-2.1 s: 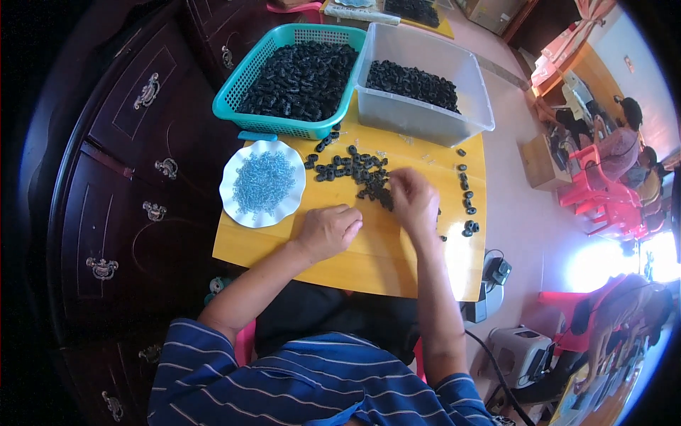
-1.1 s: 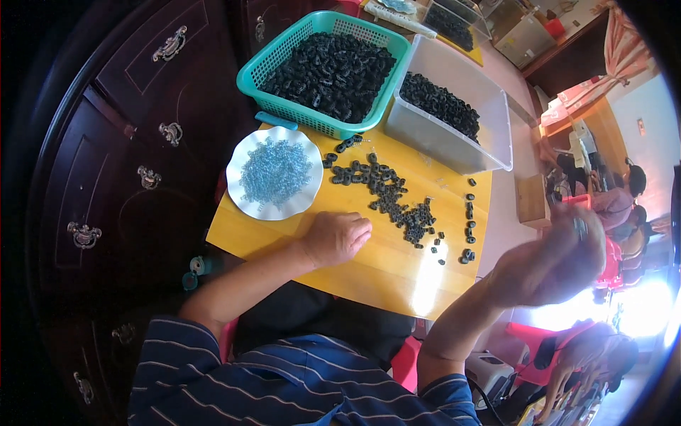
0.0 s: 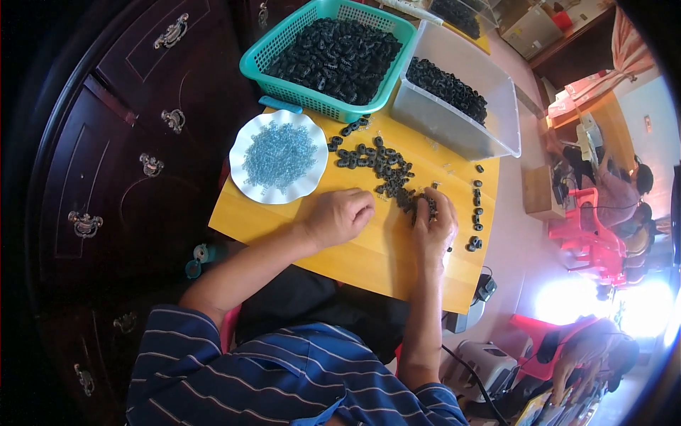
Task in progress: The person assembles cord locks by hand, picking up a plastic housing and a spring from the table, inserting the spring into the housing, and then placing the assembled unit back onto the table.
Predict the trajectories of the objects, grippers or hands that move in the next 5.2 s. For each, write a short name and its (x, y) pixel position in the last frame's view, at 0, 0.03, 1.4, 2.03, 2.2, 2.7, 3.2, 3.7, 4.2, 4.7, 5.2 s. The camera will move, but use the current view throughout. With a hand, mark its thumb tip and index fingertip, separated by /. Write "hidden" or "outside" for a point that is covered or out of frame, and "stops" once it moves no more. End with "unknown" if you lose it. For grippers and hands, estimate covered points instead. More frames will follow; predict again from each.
small metal spring: hidden hidden hidden hidden (378, 190) (382, 193) (384, 209) hidden hidden hidden hidden
left hand: (370, 212)/(368, 208) (369, 209)/(369, 205) (380, 229)/(377, 229) (378, 198)/(378, 196) (372, 190)/(372, 186) (376, 196)/(377, 191) (380, 209)/(380, 206) (380, 212)/(380, 209) (381, 217)/(384, 215) (383, 221)/(390, 215) (378, 218)/(384, 212)
right hand: (424, 203)/(430, 192) (425, 204)/(430, 193) (385, 171)/(389, 163) (380, 176)/(387, 168) (381, 176)/(384, 169) (394, 215)/(397, 204) (386, 219)/(389, 211) (385, 224)/(389, 216) (382, 224)/(391, 213) (389, 222)/(397, 210) (430, 234)/(433, 227)

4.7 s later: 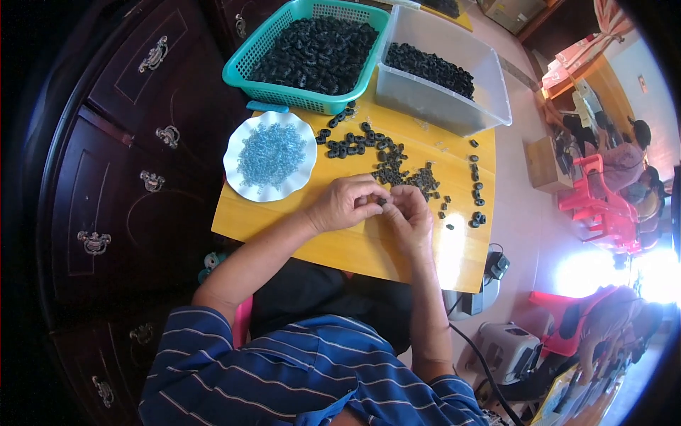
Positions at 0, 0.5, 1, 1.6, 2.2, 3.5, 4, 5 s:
black cord lock housing: (381, 201) (377, 199) (377, 198) (379, 198) (384, 211) (386, 220) stops
small black cord lock plunger: hidden hidden hidden (416, 212) (399, 214) (391, 219) stops
left hand: (379, 206)/(385, 198) (374, 203)/(379, 196) (374, 205)/(380, 195) (375, 205)/(380, 195) (379, 216)/(380, 207) (381, 222)/(382, 216) stops
right hand: (386, 206)/(392, 193) (430, 214)/(432, 207) (425, 214)/(430, 211) (421, 213)/(420, 206) (404, 215)/(400, 211) (395, 219)/(393, 220) stops

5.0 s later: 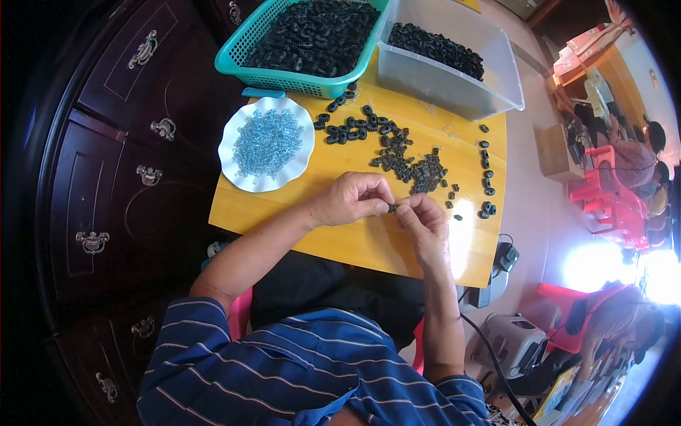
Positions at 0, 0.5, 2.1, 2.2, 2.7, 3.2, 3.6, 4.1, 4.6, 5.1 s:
black cord lock housing: (390, 208) (392, 207) (391, 209) (390, 209) (393, 206) (396, 207) (407, 206) (408, 212) (405, 211) (401, 203)
left hand: (385, 209)/(388, 205) (386, 208)/(389, 203) (385, 210)/(388, 206) (385, 210)/(387, 206) (389, 205)/(388, 203) (393, 207)/(393, 205) (401, 204)/(401, 201) (399, 213)/(399, 206) (399, 210)/(399, 208) (395, 200)/(402, 196)
right hand: (400, 207)/(399, 209) (402, 206)/(400, 209) (398, 210)/(398, 211) (397, 210)/(399, 210) (400, 206)/(400, 208) (400, 208)/(399, 210) (422, 203)/(412, 206) (423, 206)/(412, 205) (413, 206)/(411, 204) (415, 201)/(405, 197)

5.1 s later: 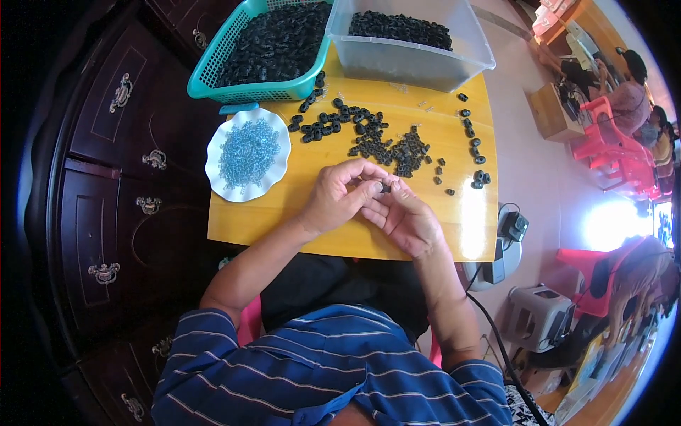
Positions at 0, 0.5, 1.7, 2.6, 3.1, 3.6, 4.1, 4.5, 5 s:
small metal spring: hidden hidden hidden hidden hidden hidden hidden (359, 136) (353, 161)
left hand: (377, 185)/(384, 180) (372, 182)/(379, 180) (376, 189)/(386, 178) (380, 188)/(387, 177) (302, 59)/(304, 52) (390, 135)/(394, 130) (398, 134)/(396, 131) (354, 133)/(351, 133) (342, 188)/(339, 185)
right hand: (398, 182)/(388, 180) (395, 185)/(381, 179) (402, 187)/(384, 179) (401, 184)/(381, 178) (390, 188)/(376, 183) (385, 188)/(375, 183) (385, 186)/(375, 181) (387, 185)/(380, 180) (375, 147)/(379, 139)

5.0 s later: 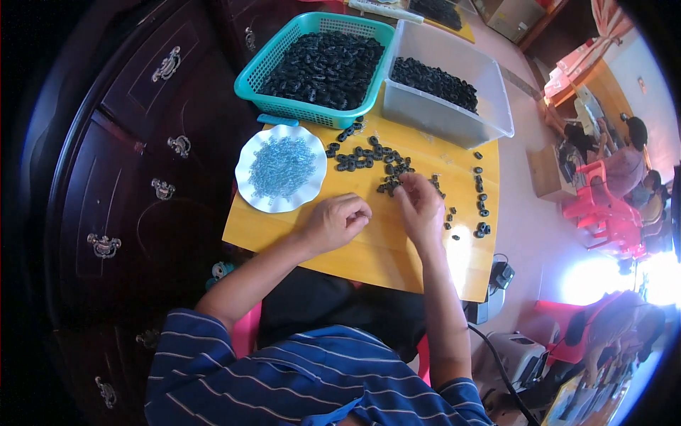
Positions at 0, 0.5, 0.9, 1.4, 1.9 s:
small metal spring: (381, 197) (371, 218) (372, 214) (369, 207) (368, 213)
right hand: (402, 188)/(406, 182) (391, 168)/(400, 166) (394, 169)/(403, 166) (381, 216)/(385, 208) (376, 221)/(379, 214)

